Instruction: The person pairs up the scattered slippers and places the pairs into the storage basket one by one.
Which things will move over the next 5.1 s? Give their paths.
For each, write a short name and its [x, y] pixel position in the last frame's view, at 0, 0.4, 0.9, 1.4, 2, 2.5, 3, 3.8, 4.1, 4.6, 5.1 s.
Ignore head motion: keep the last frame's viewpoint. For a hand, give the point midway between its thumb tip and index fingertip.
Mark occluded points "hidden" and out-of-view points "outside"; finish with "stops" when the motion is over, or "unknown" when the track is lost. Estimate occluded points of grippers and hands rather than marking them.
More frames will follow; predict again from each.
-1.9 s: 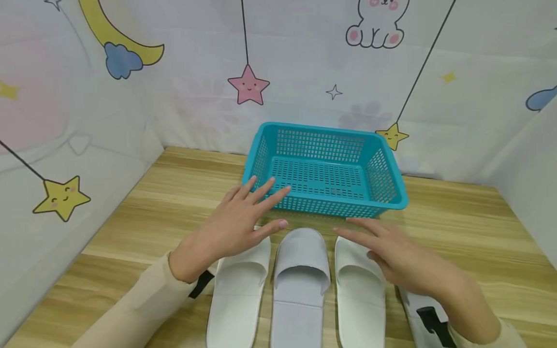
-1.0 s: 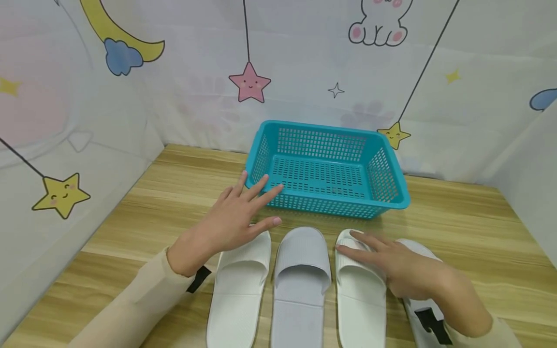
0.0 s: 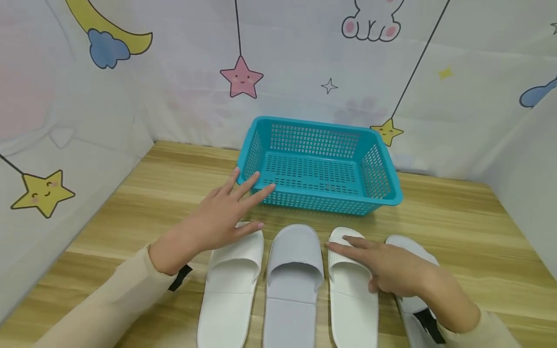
white ribbed slipper: [230, 289] [230, 289] [230, 289] [230, 289] [230, 289] [231, 290] [231, 290] [227, 293] [227, 296] [235, 297] [264, 266]
left hand: [264, 205] [257, 218] [254, 240] [237, 244] [233, 249] [232, 251] [233, 251] [219, 261] [217, 269] [226, 275] [239, 256]

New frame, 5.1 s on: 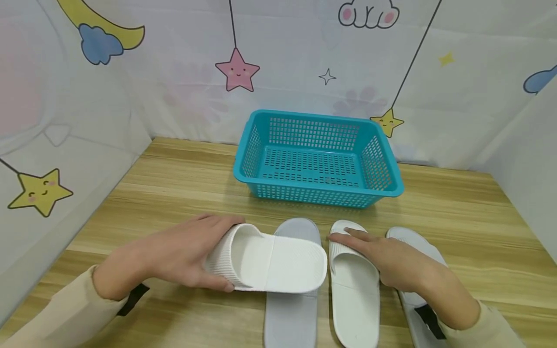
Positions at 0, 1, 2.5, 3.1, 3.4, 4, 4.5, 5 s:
white ribbed slipper: [264, 261] [271, 251] [265, 245] [258, 245] [254, 248] [247, 247] [254, 247] [267, 245]
white ribbed slipper: [355, 285] [355, 285] [347, 282] [338, 262] [335, 243] [327, 241] stops
left hand: [239, 251] [247, 244] [242, 236] [244, 238] [244, 242] [248, 240] [259, 240] [274, 240]
right hand: [351, 249] [354, 249] [357, 265] [353, 251] [349, 238] [340, 235] [334, 236] [330, 236]

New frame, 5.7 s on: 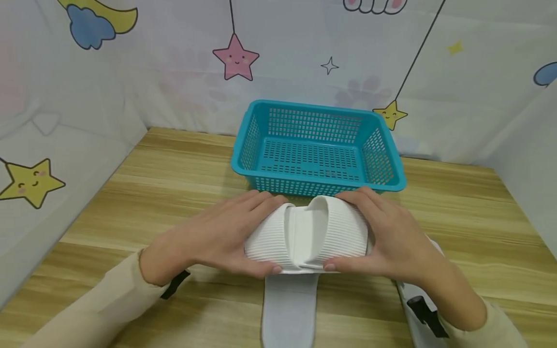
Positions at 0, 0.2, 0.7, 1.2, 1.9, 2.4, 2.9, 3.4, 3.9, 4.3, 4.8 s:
white ribbed slipper: [272, 241] [279, 239] [287, 241] [287, 241] [304, 203] [312, 195] [316, 190] [321, 174] [316, 154] [312, 145] [308, 135]
white ribbed slipper: [332, 236] [334, 234] [336, 235] [335, 237] [351, 206] [357, 199] [361, 195] [364, 178] [358, 158] [352, 146] [347, 136]
left hand: [281, 234] [287, 234] [295, 235] [293, 235] [252, 185] [243, 189] [244, 193] stops
right hand: [323, 231] [321, 232] [321, 232] [320, 236] [341, 208] [350, 201] [353, 196] [356, 179] [351, 159] [344, 146] [339, 136]

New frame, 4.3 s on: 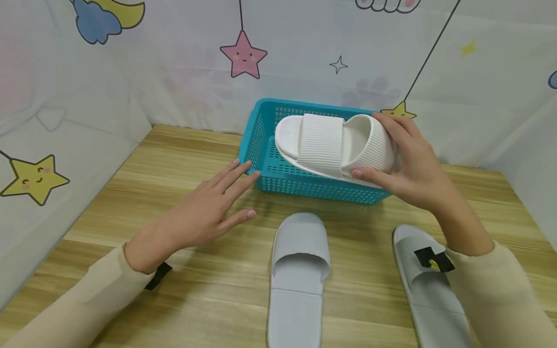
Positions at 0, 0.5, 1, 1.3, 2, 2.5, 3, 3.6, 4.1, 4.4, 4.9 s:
white ribbed slipper: [321, 145] [318, 135] [316, 129] [313, 126] [305, 127] [301, 131] [306, 132] [310, 134] [309, 141] stops
white ribbed slipper: [362, 147] [358, 136] [353, 130] [349, 127] [336, 127] [331, 129] [333, 131] [335, 132] [334, 139] stops
right hand: [354, 147] [348, 136] [344, 129] [341, 127] [330, 126] [325, 127] [327, 128] [330, 131] [329, 135] [328, 139] [329, 140]

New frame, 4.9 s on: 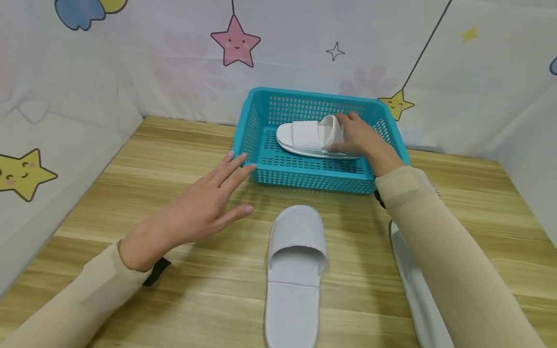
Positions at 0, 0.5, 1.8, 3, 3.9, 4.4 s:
right hand: [326, 132] [325, 133] [330, 124] [371, 177] [420, 243] [431, 255]

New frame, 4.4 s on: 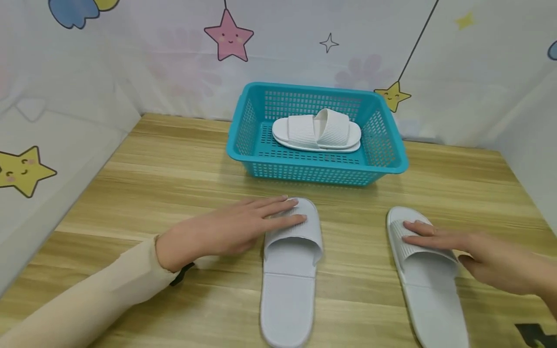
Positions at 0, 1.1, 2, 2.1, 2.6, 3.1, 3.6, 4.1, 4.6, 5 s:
gray ribbed slipper: [290, 272] [291, 272] [288, 261] [288, 259] [284, 251] [281, 249] [279, 245] [284, 243] [285, 244] [279, 241]
gray ribbed slipper: [428, 277] [428, 277] [430, 279] [429, 279] [415, 282] [401, 289] [389, 286] [389, 285] [382, 272] [367, 258]
left hand: [276, 226] [290, 231] [260, 244] [259, 243] [258, 240] [257, 238] [256, 234] [260, 231] [264, 231] [266, 230]
right hand: [426, 247] [425, 248] [427, 247] [426, 248] [415, 263] [413, 270] [402, 273] [404, 274] [400, 268] [387, 257]

